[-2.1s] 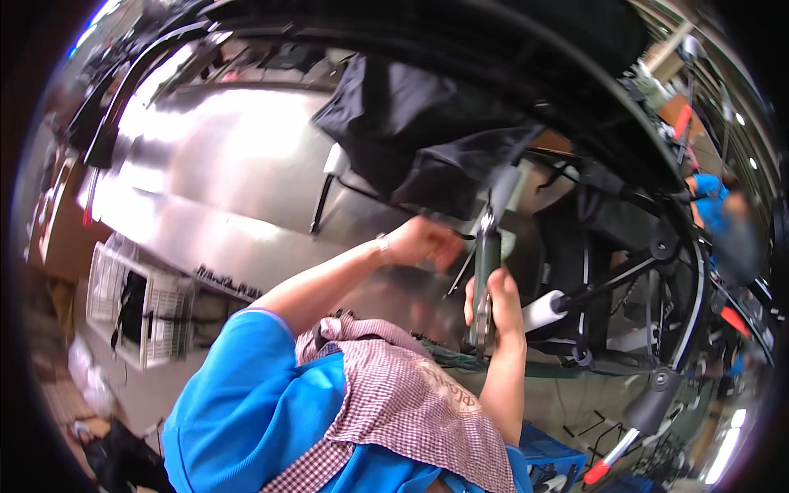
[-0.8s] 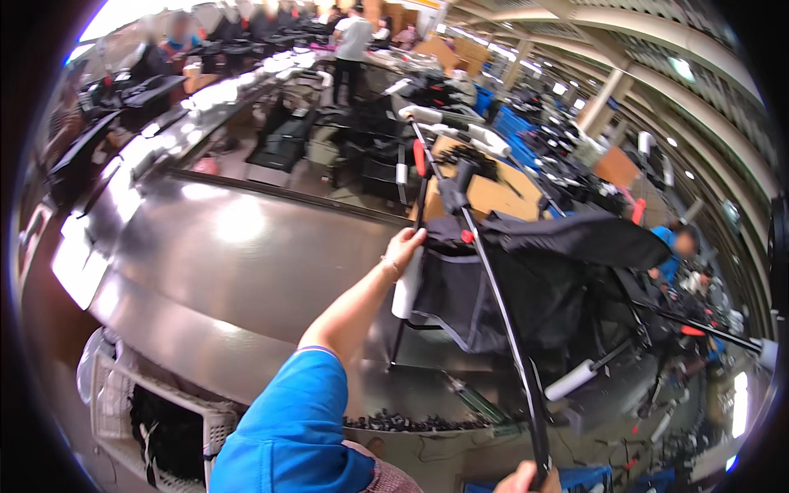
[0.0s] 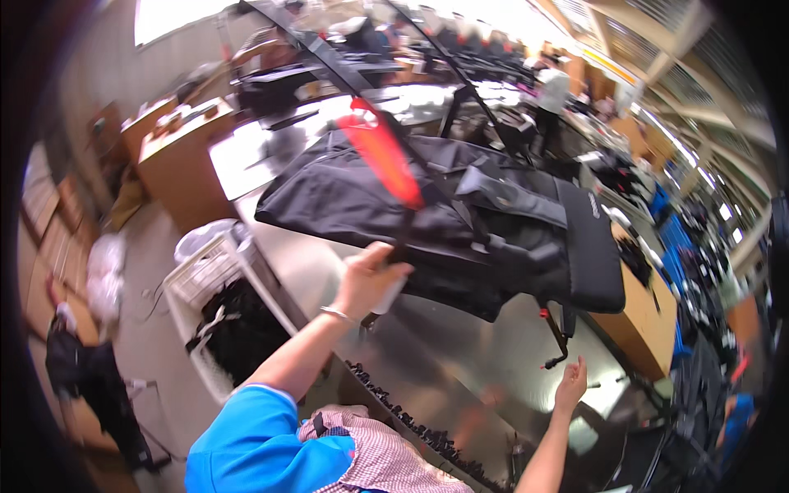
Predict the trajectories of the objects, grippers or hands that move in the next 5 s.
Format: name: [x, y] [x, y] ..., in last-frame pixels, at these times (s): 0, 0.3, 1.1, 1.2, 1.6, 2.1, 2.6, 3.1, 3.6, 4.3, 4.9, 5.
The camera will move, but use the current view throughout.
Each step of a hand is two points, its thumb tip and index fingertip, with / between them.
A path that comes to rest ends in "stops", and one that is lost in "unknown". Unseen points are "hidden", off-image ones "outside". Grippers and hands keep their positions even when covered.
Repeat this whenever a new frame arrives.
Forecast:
black stroller frame with fabric seat: [444, 222] [428, 263] [534, 256] [534, 242] [469, 226] [460, 231] stops
black strap with buckle: hidden hidden hidden hidden hidden [240, 323] [220, 263] [282, 328] [349, 366] [385, 351] [413, 367] [422, 360]
left hand: [407, 268]/[401, 259] [458, 374]/[469, 344] [466, 309]/[430, 294] [474, 317]/[439, 306] [411, 307]/[401, 301] [258, 335]/[258, 330] [218, 238]/[228, 241] [251, 85]/[253, 93] [293, 282]/[306, 274] [369, 357]/[378, 355] [325, 344]/[312, 347] [283, 306]/[277, 312]
right hand: [568, 367]/[576, 359] [512, 330]/[535, 308] [545, 352]/[539, 349] [548, 354]/[545, 349] [554, 320]/[543, 319] [485, 355]/[484, 352] [315, 330]/[317, 309] [292, 312]/[272, 324] [368, 329]/[325, 319] [399, 359]/[394, 348] [489, 373]/[490, 383] [558, 372]/[554, 384]

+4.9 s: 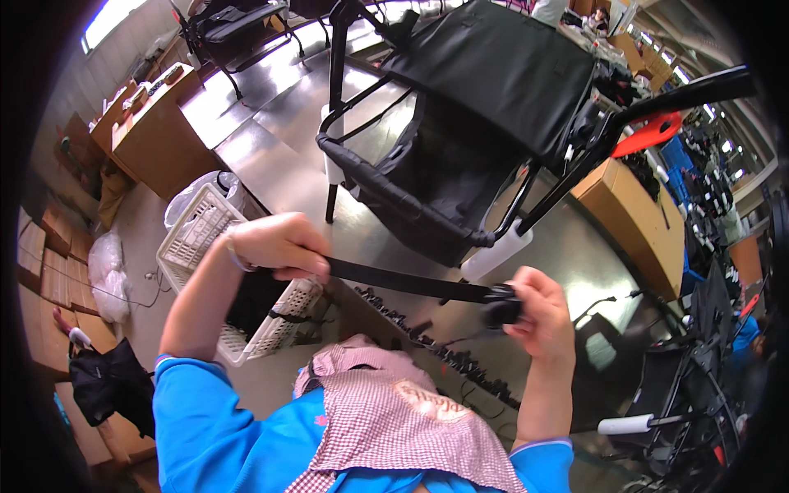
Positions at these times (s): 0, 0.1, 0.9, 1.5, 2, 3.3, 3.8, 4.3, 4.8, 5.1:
black stroller frame with fabric seat: [462, 129] [462, 129] [462, 129] [507, 107] [527, 46] [445, 51] [445, 51] [445, 51] [492, 102] [478, 64]
black strap with buckle: [432, 287] [441, 277] [485, 141] [506, 148] outside outside [502, 70] [513, 84] [495, 56] [482, 16]
left hand: [328, 273]/[314, 280] [275, 240]/[269, 248] [498, 93]/[499, 93] outside outside [290, 122]/[289, 119] [506, 67]/[529, 63] [491, 85]/[509, 83] [510, 46]/[513, 48] [516, 40]/[517, 41]
right hand: [518, 288]/[519, 299] [593, 286]/[589, 300] [490, 119]/[491, 121] [530, 122]/[526, 134] outside [525, 38]/[540, 41] [515, 79]/[531, 66] [539, 112]/[542, 115] [587, 87]/[607, 100] [585, 54]/[605, 66]

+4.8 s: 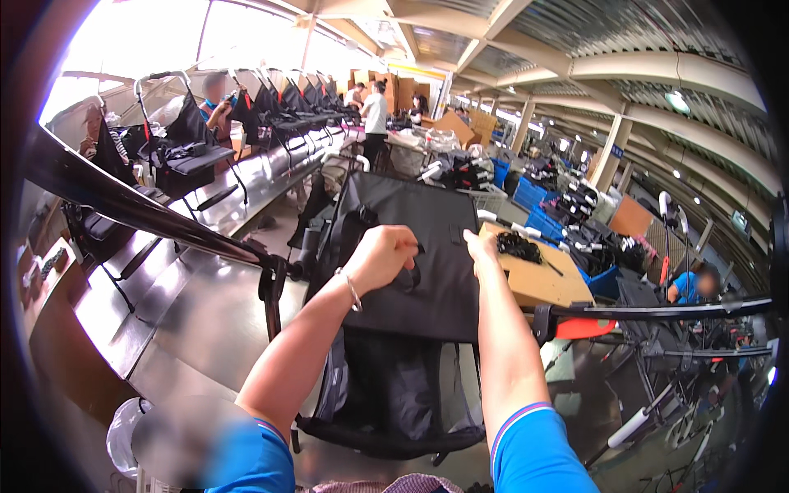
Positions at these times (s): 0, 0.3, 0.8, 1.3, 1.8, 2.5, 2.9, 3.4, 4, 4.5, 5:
black stroller frame with fabric seat: [401, 302] [401, 297] [430, 326] [435, 327] [401, 331] [201, 304] [231, 245] [231, 259] [232, 281] stops
black stroller frame with fabric seat: [641, 351] [641, 351] [641, 351] [641, 351] [641, 351] [641, 351] [641, 351] [641, 351] [676, 369] [540, 355] [337, 369]
black strap with buckle: [401, 265] [377, 223] [379, 221] [404, 232] [353, 232] hidden hidden hidden hidden hidden hidden
left hand: [410, 247]/[411, 247] [416, 242]/[415, 239] [463, 209]/[455, 210] [490, 243]/[495, 241] [389, 450]/[387, 420] [196, 403]/[180, 370] [173, 315]/[157, 297] [628, 393]/[632, 380] [653, 330]/[644, 339] [485, 295]/[476, 323] [201, 293]/[208, 290]
right hand: [463, 231]/[479, 230] [464, 212]/[483, 213] [490, 218]/[487, 221] [490, 241]/[501, 229] [508, 368]/[529, 349] [237, 348]/[238, 346] [343, 418]/[340, 400] [552, 491]/[550, 491] [645, 453]/[649, 451] [598, 390]/[593, 383] [421, 384]/[419, 379]

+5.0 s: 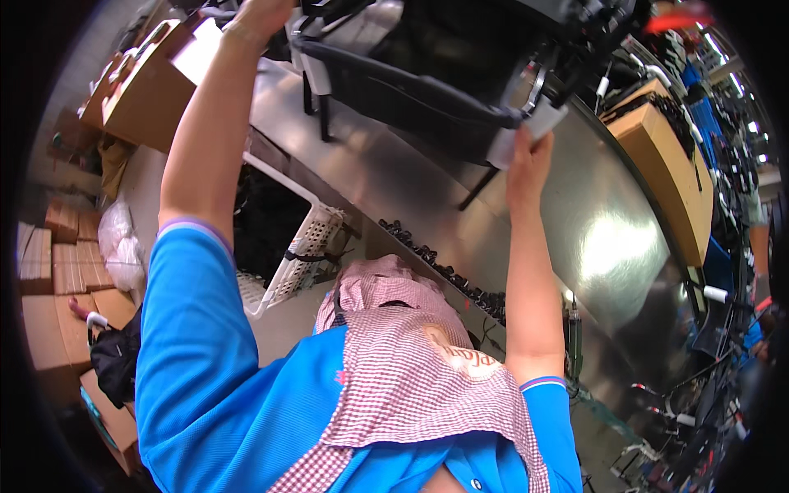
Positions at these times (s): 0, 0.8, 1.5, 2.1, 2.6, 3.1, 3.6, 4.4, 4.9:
black stroller frame with fabric seat: [432, 62] [417, 49] stops
green electric screwdriver: [573, 333] [573, 333] [573, 333] [575, 324] [532, 313] [513, 313] [508, 315] [545, 321] [606, 394]
small screw with black clip: hidden hidden hidden hidden [491, 240] [476, 248] [488, 256] [545, 248] [625, 355]
left hand: outside [388, 225]/[390, 220] [366, 216]/[363, 213] [357, 213]/[355, 212] [481, 234]/[482, 228] [472, 245]/[474, 240] [388, 222]/[391, 221] [534, 249]/[540, 244] [653, 319]/[652, 310]
right hand: [521, 126]/[522, 124] [598, 342]/[599, 338] [588, 344]/[592, 341] [560, 333]/[570, 329] [516, 331]/[530, 307] [501, 335]/[514, 306] [495, 337]/[509, 318] [509, 348]/[528, 320] [593, 396]/[585, 381]

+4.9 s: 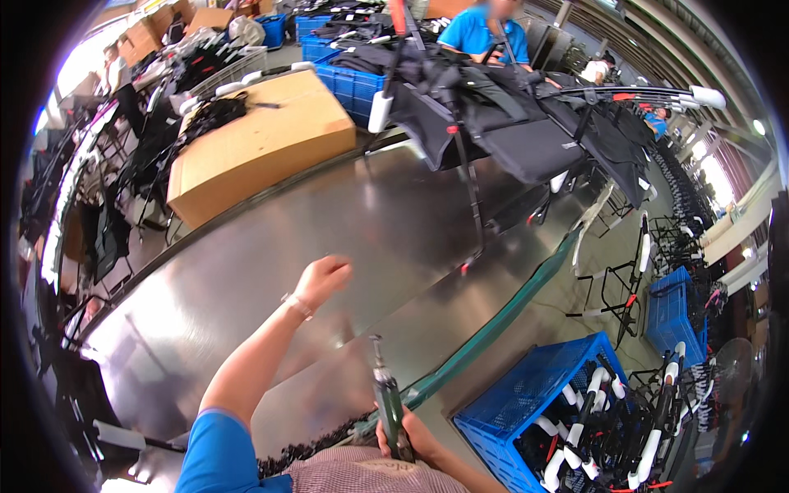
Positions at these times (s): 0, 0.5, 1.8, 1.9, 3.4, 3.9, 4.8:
black stroller frame with fabric seat: [487, 117] [460, 168] [179, 256] [183, 268] [174, 274] [172, 274] [155, 292]
green electric screwdriver: [390, 409] [511, 387] [468, 472] [451, 472] [314, 465] [305, 471] [298, 458]
small screw with black clip: [375, 338] [547, 332] hidden hidden [271, 404] [266, 405] [257, 396]
left hand: [348, 273]/[347, 261] [373, 192]/[375, 209] [96, 233]/[108, 237] [93, 243]/[110, 236] [123, 267]/[132, 259] [130, 272]/[131, 256] [135, 294]/[130, 283]
right hand: [396, 413]/[378, 410] [500, 400]/[500, 385] outside/[448, 438] outside/[438, 438] [318, 484]/[322, 459] [304, 488]/[312, 462] [300, 479]/[309, 453]

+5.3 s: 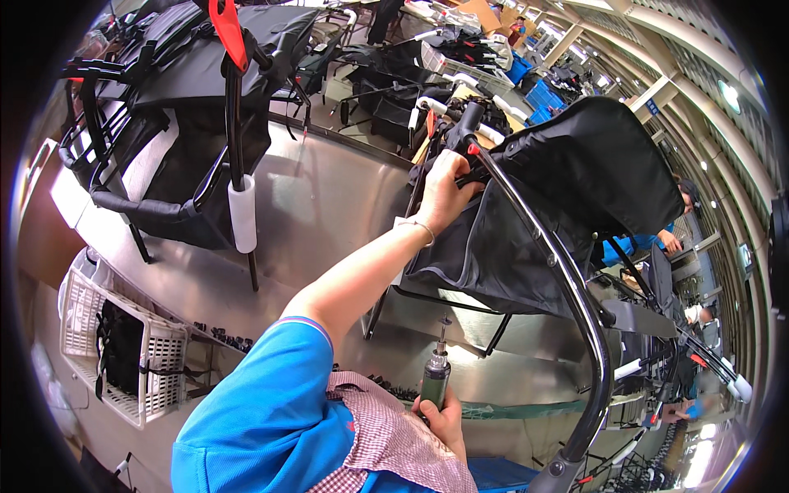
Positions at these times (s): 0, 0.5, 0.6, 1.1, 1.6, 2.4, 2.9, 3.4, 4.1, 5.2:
black stroller frame with fabric seat: [197, 129] [197, 129] [197, 129] [197, 129] [197, 129] [197, 129] [197, 129] [121, 130] [124, 150] [113, 145]
black stroller frame with fabric seat: [536, 222] [528, 218] [529, 216] [529, 222] [536, 226] [532, 226] [529, 222] [515, 226] stops
green electric screwdriver: [434, 386] [431, 383] [429, 382] [432, 352] [451, 287] [457, 274] [455, 263] [436, 346] [373, 323] [340, 350]
small screw with black clip: [445, 322] [439, 320] [437, 319] [443, 261] [474, 188] [476, 184] hidden hidden hidden hidden
left hand: [476, 185]/[464, 173] [463, 177]/[459, 168] [461, 173]/[459, 165] [467, 186]/[468, 176] [475, 189]/[471, 171] [470, 184]/[473, 175] [471, 184]/[473, 173] [208, 122]/[185, 124] [101, 163]/[98, 159] [218, 333]/[219, 332]
right hand: [421, 401]/[424, 391] [419, 399]/[421, 389] [417, 400]/[420, 387] [440, 371]/[419, 342] [445, 298]/[438, 283] [466, 273]/[440, 259] [485, 264]/[442, 245] [459, 349]/[427, 324] [386, 315]/[359, 310] [335, 365]/[333, 343]

